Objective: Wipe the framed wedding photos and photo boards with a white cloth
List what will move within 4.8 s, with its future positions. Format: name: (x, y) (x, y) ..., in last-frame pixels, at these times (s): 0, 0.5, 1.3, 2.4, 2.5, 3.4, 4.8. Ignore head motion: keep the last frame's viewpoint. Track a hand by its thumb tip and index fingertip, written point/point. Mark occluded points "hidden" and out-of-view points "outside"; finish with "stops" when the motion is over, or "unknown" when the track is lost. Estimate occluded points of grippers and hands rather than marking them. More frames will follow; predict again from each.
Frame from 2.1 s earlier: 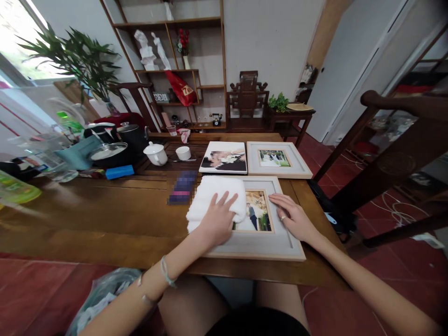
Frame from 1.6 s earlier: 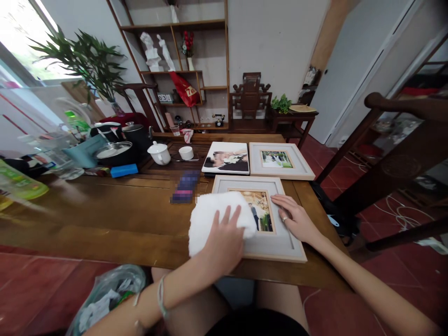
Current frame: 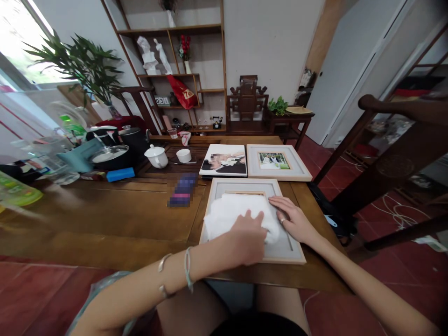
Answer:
folded white cloth: (240, 219) (246, 240) (259, 243) (247, 241) (244, 222) (213, 229) (204, 237)
left hand: (260, 244)/(260, 236) (266, 273)/(265, 261) (285, 278)/(280, 263) (266, 266)/(267, 260) (252, 243)/(257, 241) (227, 257)/(231, 249) (202, 265)/(222, 262)
right hand: (278, 213)/(266, 203) (278, 213)/(266, 202) (279, 211)/(266, 202) (278, 211)/(271, 203) (277, 212)/(269, 203) (277, 212)/(268, 203) (277, 209)/(284, 191)

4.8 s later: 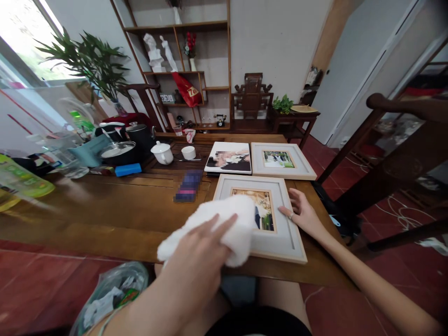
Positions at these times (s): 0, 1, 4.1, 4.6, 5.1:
folded white cloth: (210, 231) (201, 219) (198, 221) stops
framed wedding photo with golden backdrop: (252, 210) (269, 215) (285, 160) (278, 162) (278, 159)
framed garden wedding photo: (279, 160) (279, 160) hidden hidden (272, 214)
left hand: (209, 256)/(227, 254) (200, 238)/(220, 216) unknown
right hand: (281, 206)/(288, 189) (299, 208)/(300, 197) (305, 159)/(303, 154) (296, 159)/(295, 155) (299, 153)/(302, 145)

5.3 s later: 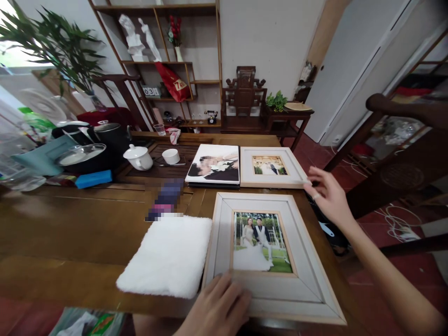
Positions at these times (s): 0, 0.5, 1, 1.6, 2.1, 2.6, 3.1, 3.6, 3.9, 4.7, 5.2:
folded white cloth: (169, 253) (169, 253) (172, 249) (173, 226) (196, 232) (194, 230) (194, 199) (202, 201) (194, 242) (204, 209) (194, 263)
framed garden wedding photo: (262, 242) (262, 252) (261, 253) (248, 250) (244, 245) stops
left hand: (247, 307)/(248, 296) (161, 322)/(179, 314) (187, 289)/(181, 291) (162, 256)/(171, 239) (201, 250)/(207, 256) (199, 255)/(211, 250) (197, 212)/(213, 195) (207, 221)/(215, 217) (198, 277)/(205, 272) (213, 231)/(218, 225) (210, 295)/(213, 285)
right hand: (305, 185)/(309, 168) (302, 246)/(294, 233) (300, 244)/(289, 232) (289, 240)/(277, 233) (277, 239)/(266, 224) (279, 237)/(263, 220) (280, 237)/(263, 221) (280, 237)/(263, 220) (280, 238)/(263, 220) (279, 237)/(262, 221) (277, 237)/(260, 221)

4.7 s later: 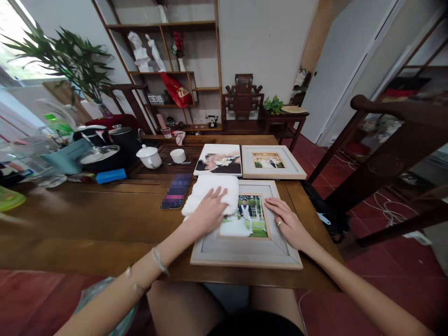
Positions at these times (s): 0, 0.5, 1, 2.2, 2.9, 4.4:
folded white cloth: (211, 197) (205, 239) (210, 202) (207, 252) (214, 206) (216, 242)
left hand: (220, 214)/(224, 210) (220, 262)/(223, 256) (220, 218)/(224, 216) (228, 284)/(232, 275) (227, 220)/(229, 215) (232, 268)/(238, 259)

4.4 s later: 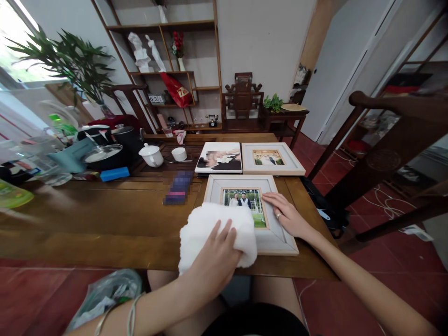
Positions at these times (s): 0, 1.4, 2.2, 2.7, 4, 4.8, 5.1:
folded white cloth: (217, 234) (226, 188) (240, 213) (236, 241) (222, 220) (206, 229) (238, 230)
left hand: (233, 258)/(239, 250) (236, 202)/(242, 199) (261, 230)/(261, 222) (255, 256)/(258, 254) (251, 245)/(246, 236) (231, 246)/(229, 239) (256, 251)/(258, 249)

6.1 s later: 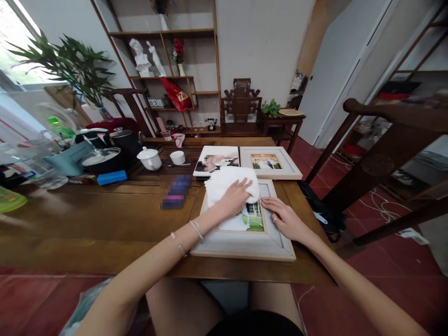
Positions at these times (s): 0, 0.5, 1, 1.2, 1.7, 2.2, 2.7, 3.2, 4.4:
folded white cloth: (231, 187) (235, 184) (211, 191) (237, 187) (227, 202) (226, 206) (197, 196) (203, 190) (204, 235)
left hand: (242, 199)/(247, 197) (243, 198)/(247, 199) (222, 200)/(226, 199) (246, 202)/(251, 200) (238, 223)/(242, 221) (236, 223)/(240, 223) (197, 214)/(204, 216) (212, 204)/(216, 203) (220, 264)/(223, 256)

